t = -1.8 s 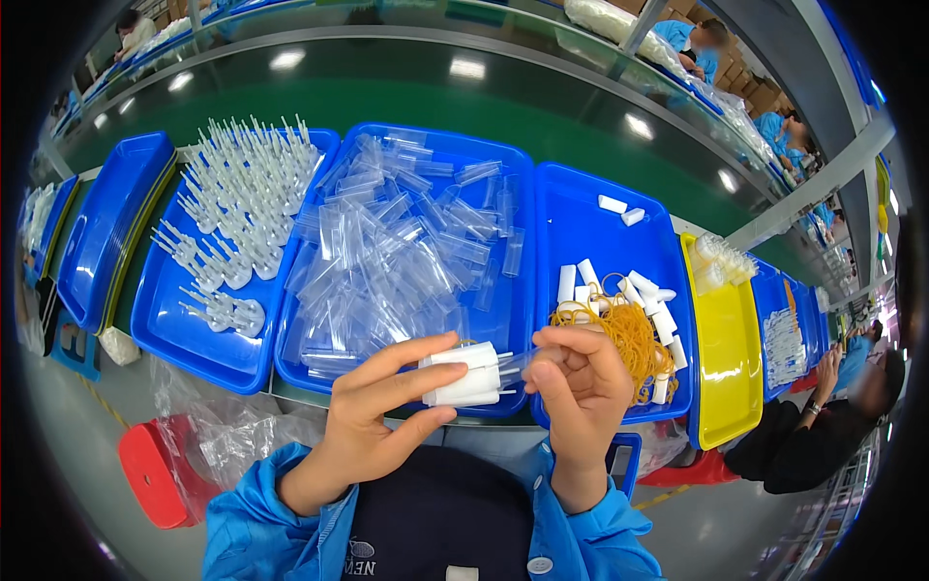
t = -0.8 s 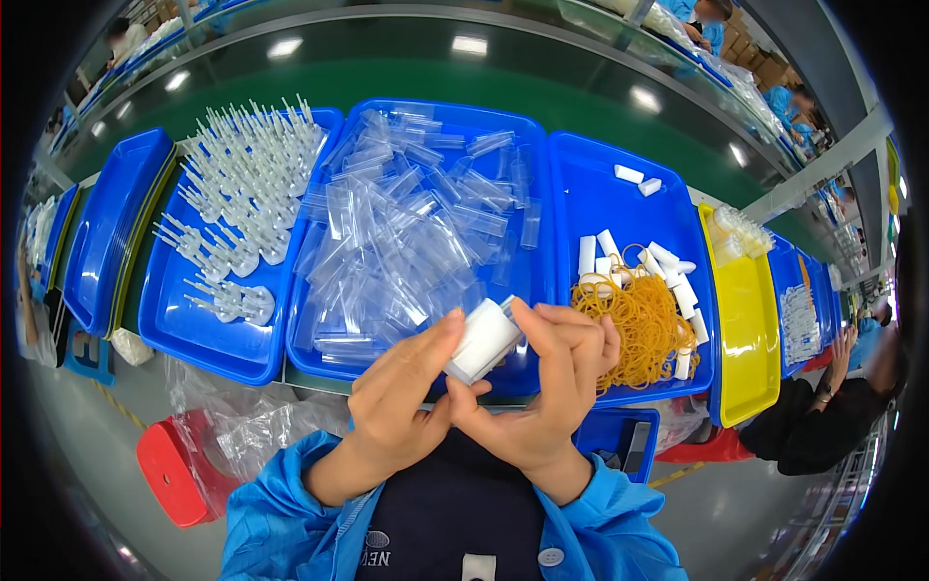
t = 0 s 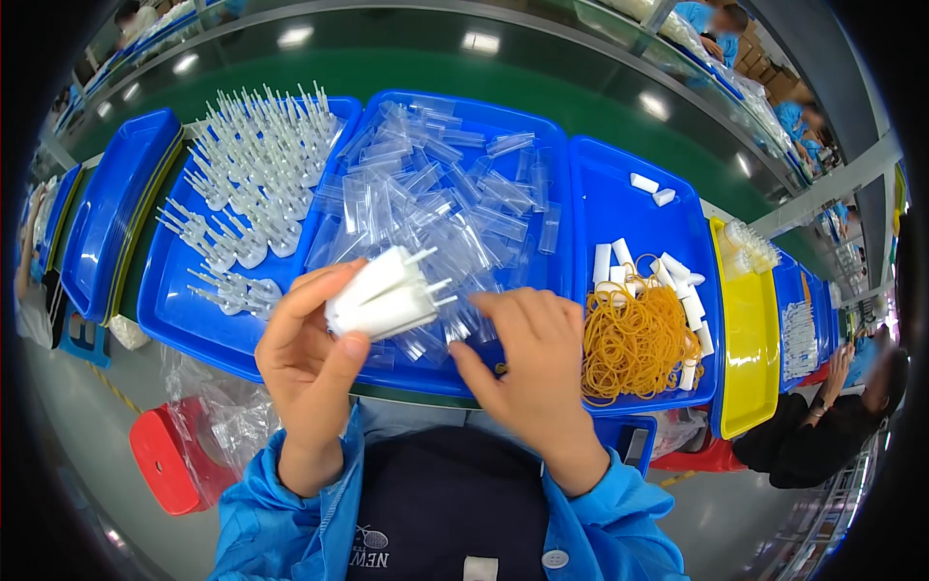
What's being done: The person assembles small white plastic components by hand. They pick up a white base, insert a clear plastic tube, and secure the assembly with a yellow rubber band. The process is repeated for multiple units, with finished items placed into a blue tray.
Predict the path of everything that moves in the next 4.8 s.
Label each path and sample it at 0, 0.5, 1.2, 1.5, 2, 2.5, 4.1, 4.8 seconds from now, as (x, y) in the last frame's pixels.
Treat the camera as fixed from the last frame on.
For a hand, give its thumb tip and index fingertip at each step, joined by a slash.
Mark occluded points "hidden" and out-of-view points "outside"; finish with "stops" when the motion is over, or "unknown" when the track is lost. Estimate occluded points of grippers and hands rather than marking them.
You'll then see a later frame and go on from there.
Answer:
white multi-prong sleeved assembly: (385, 295) (450, 342) (462, 346) (467, 348) (462, 347) (468, 356) (428, 317) (457, 347)
clear plastic tube: hidden (547, 327) (549, 353) (548, 353) (532, 354) (536, 356) hidden hidden
left hand: (368, 339)/(344, 273) (443, 381)/(431, 318) unknown
right hand: (475, 342)/(479, 312) (575, 341)/(575, 315) (569, 361)/(587, 330) (566, 363)/(585, 332) (556, 364)/(576, 339) (560, 361)/(575, 332) (494, 351)/(536, 265) (516, 313)/(526, 304)

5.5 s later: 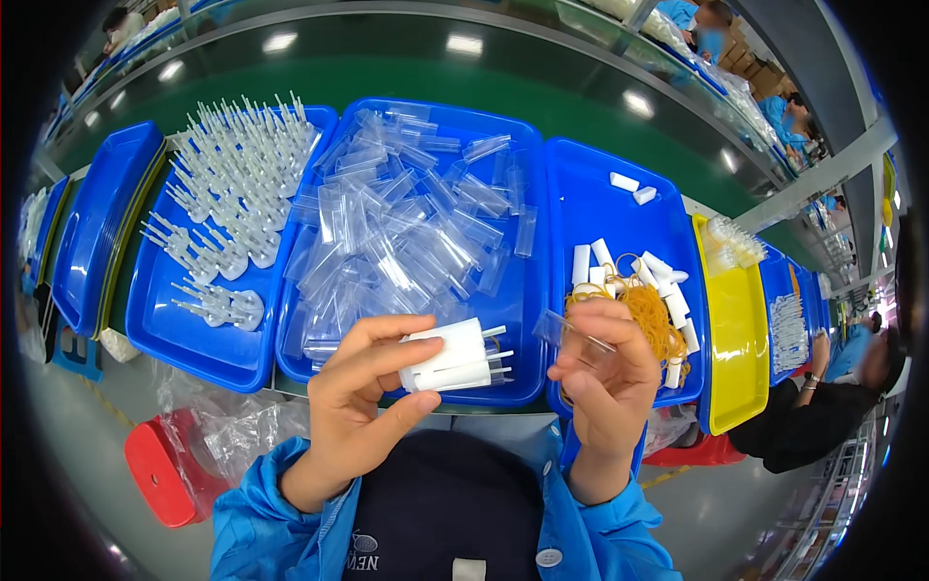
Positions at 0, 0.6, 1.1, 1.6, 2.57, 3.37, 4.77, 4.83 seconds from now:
white multi-prong sleeved assembly: (447, 357) (456, 361) (458, 361) (453, 360) (415, 326) (418, 350) (458, 363) (457, 363)
clear plastic tube: (572, 338) (559, 351) (542, 370) (532, 367) hidden hidden hidden hidden
clear plastic tube: hidden hidden hidden hidden hidden (538, 337) (541, 359) (539, 359)
left hand: (438, 400)/(436, 343) (445, 400)/(449, 349) (448, 401)/(450, 346) (445, 406)/(457, 364) (418, 367)/(379, 302) (415, 391)/(397, 322) (448, 397)/(451, 344) (448, 398)/(455, 351)
right hand: (572, 357)/(578, 331) (571, 350)/(571, 334) (545, 367)/(549, 350) (534, 368)/(539, 347) (477, 339)/(507, 276) (541, 344)/(554, 319) (555, 357)/(552, 340) (554, 356)/(553, 340)

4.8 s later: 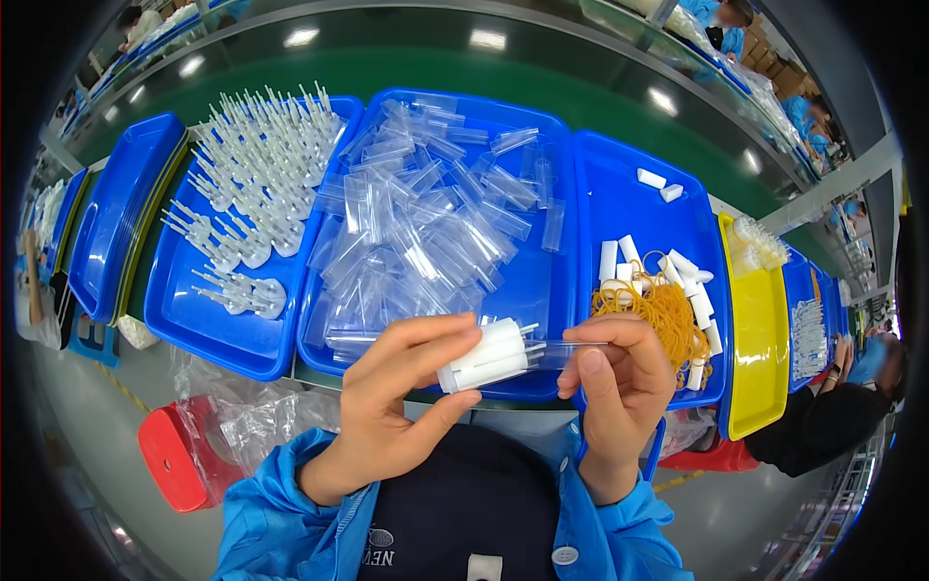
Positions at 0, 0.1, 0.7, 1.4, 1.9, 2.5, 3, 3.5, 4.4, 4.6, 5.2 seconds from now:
white multi-prong sleeved assembly: (483, 356) (483, 355) (482, 358) (485, 366) (496, 343) (411, 317) (443, 338) (472, 364) (460, 362) stops
clear plastic tube: (568, 354) (566, 354) (556, 356) (547, 356) (519, 321) hidden hidden hidden hidden hidden hidden
clear plastic tube: hidden hidden hidden hidden hidden hidden (566, 318) (574, 330) (557, 366) (550, 369) (552, 355)
left hand: (472, 390)/(478, 336) (472, 391)/(482, 343) (469, 396)/(485, 354) (472, 403)/(490, 369) (487, 381)/(481, 338) (414, 361)/(379, 286) (444, 378)/(431, 318) (464, 401)/(464, 349) stops
right hand: (581, 352)/(579, 335) (581, 352)/(580, 335) (574, 355)/(572, 335) (557, 358)/(563, 327) (472, 386)/(539, 308) (508, 353)/(494, 337) (587, 322)/(562, 299) (598, 346)/(596, 295) (566, 372)/(571, 346) (553, 377)/(562, 345) (577, 347)/(579, 329)

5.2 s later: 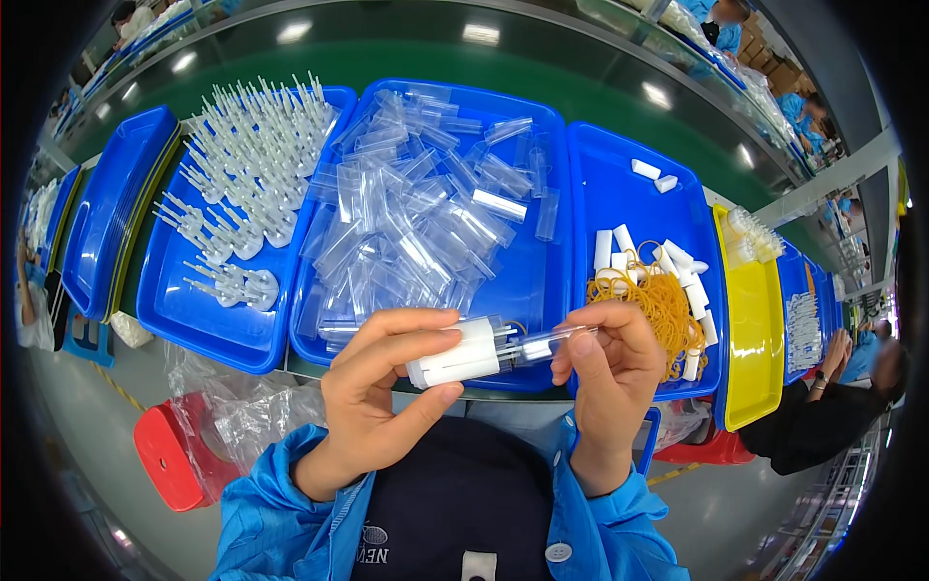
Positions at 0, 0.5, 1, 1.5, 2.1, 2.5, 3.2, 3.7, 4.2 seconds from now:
white multi-prong sleeved assembly: (456, 351) (457, 351) (458, 347) (459, 349) (479, 350) (491, 343) (482, 372) (486, 391) (490, 392)
clear plastic tube: (549, 344) (539, 353) (535, 347) (533, 340) (538, 341) (519, 316) hidden hidden hidden
right hand: (573, 335)/(576, 318) (557, 344)/(567, 328) (555, 342)/(564, 327) (548, 334)/(555, 314) (533, 335)/(571, 294) (467, 373)/(549, 300) (512, 396)/(550, 362) (517, 431)/(543, 398) (520, 427)/(540, 397)

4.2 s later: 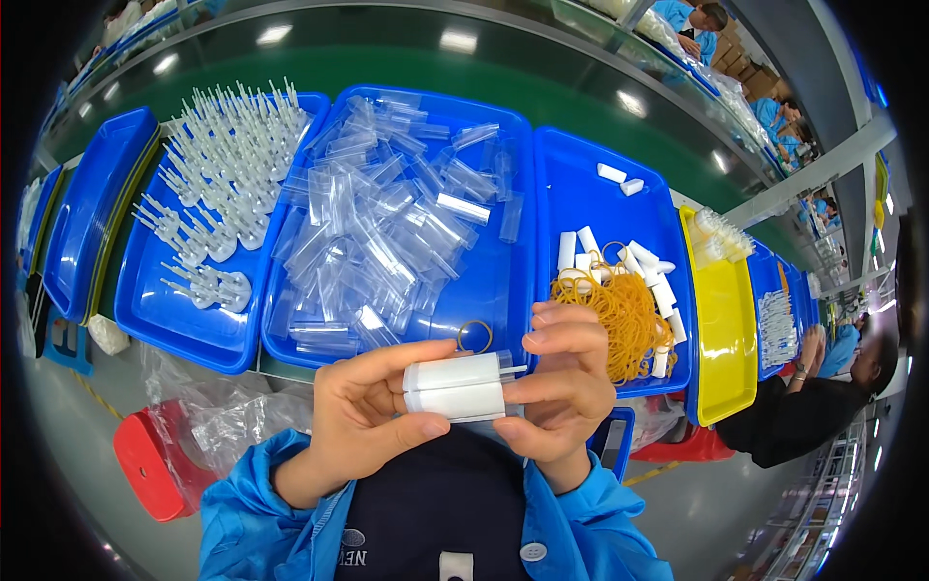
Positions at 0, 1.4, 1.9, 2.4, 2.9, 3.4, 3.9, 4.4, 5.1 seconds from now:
white multi-prong sleeved assembly: (456, 388) (397, 337) (415, 327) (425, 340) (445, 342) (411, 335) (470, 380) (514, 358) (733, 273)
yellow rubber band: hidden hidden hidden (634, 285) (653, 290) (466, 353) (522, 378) (510, 358) hidden
left hand: (446, 425)/(449, 339) (390, 361)/(379, 291) (411, 359)/(394, 290) (417, 374)/(407, 306) (435, 375)/(432, 307) (359, 348)/(413, 296) (464, 409)/(476, 380) (467, 337)/(509, 320) (493, 376)/(503, 316)
right hand: (486, 422)/(504, 392) (636, 305)/(654, 287) (577, 288)/(586, 280) (607, 273)/(611, 279) (645, 312)/(656, 267) (497, 418)/(501, 392) (490, 429)/(504, 326) (516, 399)/(542, 317) (728, 268)/(745, 266)

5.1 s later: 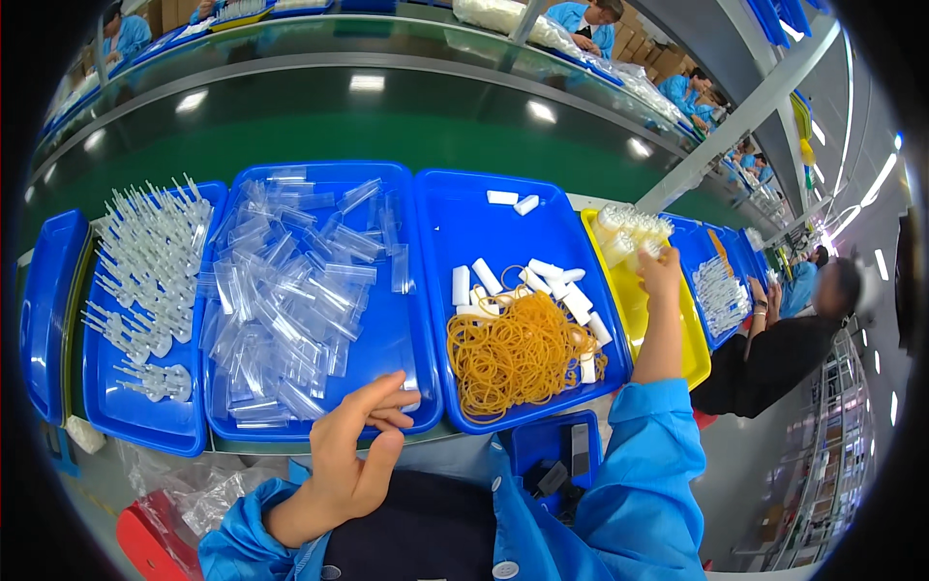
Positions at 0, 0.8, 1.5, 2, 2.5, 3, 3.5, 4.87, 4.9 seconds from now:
white pronged base: (148, 381) (149, 391) (279, 405) (353, 406) (367, 407) (375, 414) (388, 429) (356, 377) (355, 378)
white plastic sleeves: hidden hidden (503, 265) (495, 343) (458, 380) (445, 401) (418, 423) (368, 368) (367, 368)
left hand: (397, 429)/(394, 371) (155, 410)/(129, 385) (293, 436)/(254, 383) (357, 439)/(333, 384) (368, 437)/(350, 382) (381, 444)/(364, 384) (398, 455)/(383, 397) (351, 401)/(339, 354) (351, 401)/(339, 355)
right hand: (645, 250)/(664, 243) (477, 284)/(476, 266) (507, 273)/(516, 258) (489, 353)/(499, 339) (472, 391)/(476, 372) (456, 414)/(466, 395) (422, 439)/(436, 416) (420, 385)/(424, 381) (419, 386)/(424, 382)

